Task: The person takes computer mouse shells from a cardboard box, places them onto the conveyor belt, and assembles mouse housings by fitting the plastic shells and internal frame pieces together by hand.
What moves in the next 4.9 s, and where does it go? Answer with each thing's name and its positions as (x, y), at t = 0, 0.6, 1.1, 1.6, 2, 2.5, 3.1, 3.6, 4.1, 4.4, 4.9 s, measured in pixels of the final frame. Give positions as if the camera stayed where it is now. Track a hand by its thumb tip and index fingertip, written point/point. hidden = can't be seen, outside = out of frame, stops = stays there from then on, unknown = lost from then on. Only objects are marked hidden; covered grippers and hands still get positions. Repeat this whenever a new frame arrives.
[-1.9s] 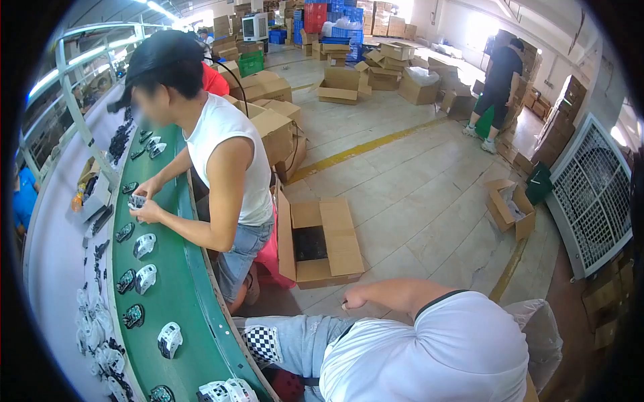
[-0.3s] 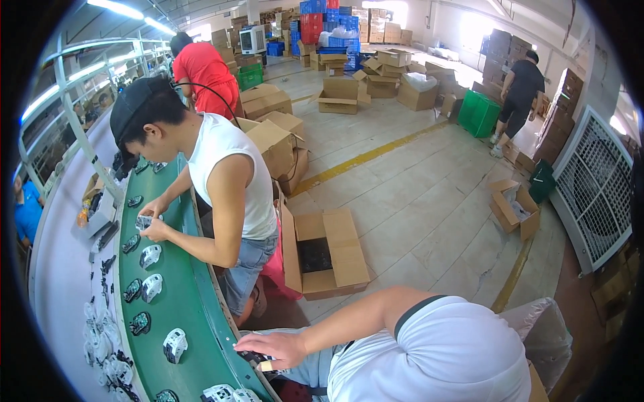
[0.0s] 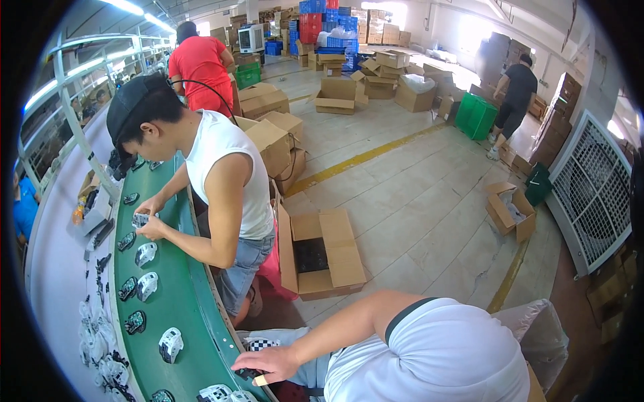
black plastic inner frame: (248, 373) (254, 377) (263, 376) (276, 367) (286, 359) (299, 350) (262, 362) (230, 370) (234, 372) (231, 372) (226, 371)
right hand: (258, 382)/(235, 367) (266, 387)/(239, 371) (272, 384)/(244, 372) (409, 180)/(421, 164) (470, 125)/(492, 121) (306, 358)/(284, 338) (244, 384)/(221, 370) (234, 376)/(216, 363) (238, 378)/(219, 365) (231, 383)/(213, 371) (231, 378)/(214, 365)

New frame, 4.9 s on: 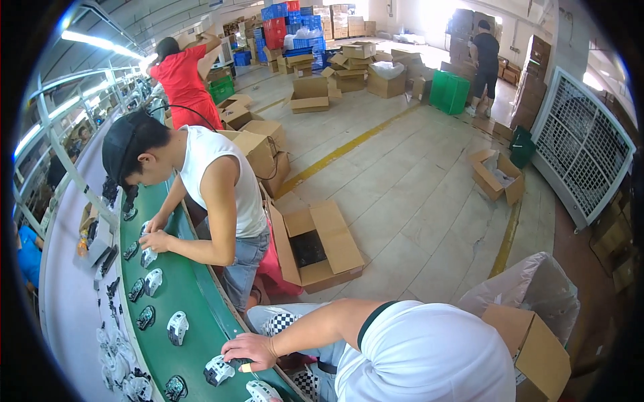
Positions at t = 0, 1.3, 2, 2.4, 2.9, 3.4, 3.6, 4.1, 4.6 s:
white mouse shell: hidden (262, 396) (267, 392) outside (274, 394) (278, 394) (279, 393) (292, 390) (301, 383)
black plastic inner frame: (240, 363) (251, 383) (261, 381) (269, 385) (279, 390) (285, 386) (285, 386) (298, 382) (301, 376)
left hand: (270, 397)/(260, 396) (274, 398)/(257, 398) (282, 396)/(261, 396) outside outside outside outside/(267, 398) outside/(288, 398) (306, 377)/(283, 378)
right hand: (246, 370)/(228, 358) (264, 389)/(235, 376) (272, 387)/(242, 374) (277, 400)/(243, 386) outside/(277, 394) (299, 401)/(275, 393) (300, 399)/(276, 391) (311, 397)/(291, 393) (314, 384)/(287, 380)

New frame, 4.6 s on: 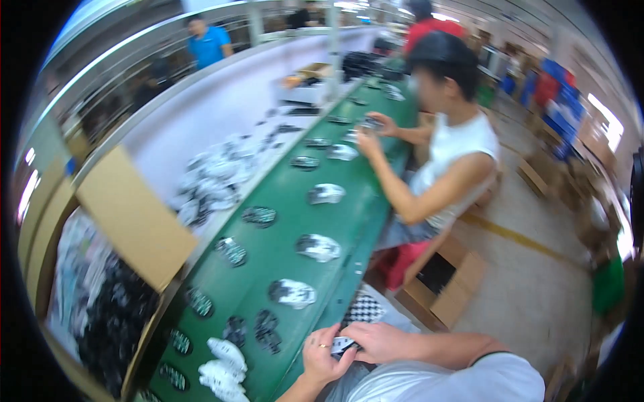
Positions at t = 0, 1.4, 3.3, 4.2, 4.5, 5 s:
white mouse shell: (340, 348) (296, 350) (312, 328) (277, 369) (260, 373) (267, 371)
black plastic inner frame: (348, 345) (296, 349) hidden (261, 357) (245, 368) (252, 368)
stack of white mouse shells: (222, 380) (222, 380) (222, 380) (206, 396) outside outside
left hand: (349, 349)/(335, 330) (307, 355)/(292, 344) (314, 332)/(296, 320) (237, 395)/(226, 388) outside outside
right hand: (346, 360)/(336, 335) (307, 344)/(292, 339) (313, 350)/(307, 320) (298, 374)/(258, 353) (279, 376)/(240, 360) (284, 371)/(247, 358)

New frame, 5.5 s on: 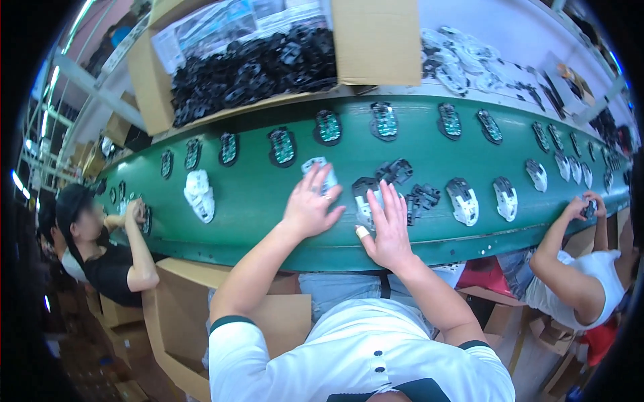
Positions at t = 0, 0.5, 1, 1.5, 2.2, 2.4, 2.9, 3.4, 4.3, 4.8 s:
white mouse shell: (367, 206) (410, 210) stops
white mouse shell: (319, 174) (281, 182) (261, 180) (259, 178) (253, 169) (245, 167) (290, 212) (349, 155) (421, 107) (427, 111)
black plastic inner frame: (395, 172) hidden hidden hidden (290, 204) (286, 198) stops
black plastic inner frame: (427, 197) (427, 197) (427, 197) (427, 197) (427, 197) (427, 197) (427, 197) hidden hidden (451, 126)
left hand: (335, 205)/(334, 188) (289, 200)/(286, 197) (281, 191)/(280, 188) (286, 192)/(282, 180) (276, 182)/(254, 165) (272, 180)/(248, 164) (319, 228)/(302, 201) (348, 191)/(332, 168) (413, 146)/(387, 119) (414, 148)/(400, 130)
right hand: (364, 229)/(373, 191) (391, 212)/(374, 185) (411, 176)/(402, 159) (406, 193)/(401, 166) (287, 214)/(290, 189) (286, 219)/(287, 196) (413, 200)/(415, 178) (454, 178)/(445, 168) (438, 201)/(432, 175) (438, 137)/(436, 116)

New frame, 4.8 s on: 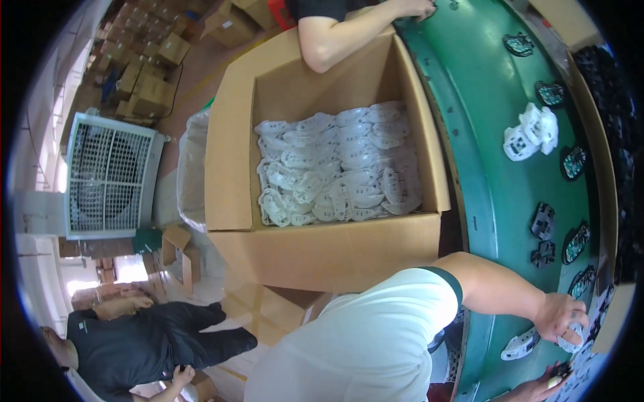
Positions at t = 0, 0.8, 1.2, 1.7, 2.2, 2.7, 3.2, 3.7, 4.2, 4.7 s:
white mouse shell: (571, 336) (556, 336) (556, 320) (546, 338) (548, 324) (551, 328) (545, 322) (546, 332) (547, 329) (548, 335)
black plastic inner frame: (560, 373) (558, 351) (561, 345) (546, 350) (546, 341) (549, 341) (545, 332) (551, 336) (555, 340) (564, 345)
left hand: (556, 345)/(573, 338) (546, 337)/(568, 332) (543, 322)/(567, 319) (532, 337)/(554, 340) (537, 328)/(551, 332) (544, 337)/(560, 324) (559, 326)/(550, 315) (543, 343)/(556, 327) (542, 328)/(552, 314) (545, 327)/(568, 302)
right hand: (558, 364)/(569, 356) (550, 346)/(567, 344) (549, 336)/(569, 333) (538, 345)/(563, 332) (536, 330)/(553, 322) (542, 333)/(565, 331) (542, 333)/(546, 321) (540, 336)/(551, 327) (549, 340)/(560, 330) (557, 351)/(566, 343)

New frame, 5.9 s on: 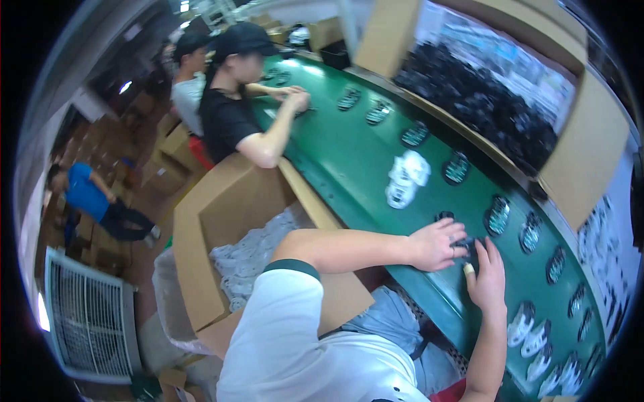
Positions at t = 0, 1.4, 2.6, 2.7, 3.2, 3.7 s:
stack of white mouse shells: (406, 179) (406, 179) (409, 191) (410, 187) (419, 191) (419, 191)
black plastic inner frame: (470, 253) (484, 271) (484, 264) (485, 266) (521, 256) hidden
white mouse shell: hidden hidden (428, 175) (435, 176) (485, 233) (498, 251)
left hand: (454, 265)/(465, 253) (451, 236)/(453, 221) (444, 204)/(442, 179) (445, 191)/(433, 163) (480, 248)/(488, 220) (504, 267)/(493, 239)
right hand: (475, 270)/(483, 245) (470, 270)/(482, 251) (476, 266)/(487, 251) (480, 267)/(490, 251) (519, 256)/(522, 242) (516, 247)/(512, 235)

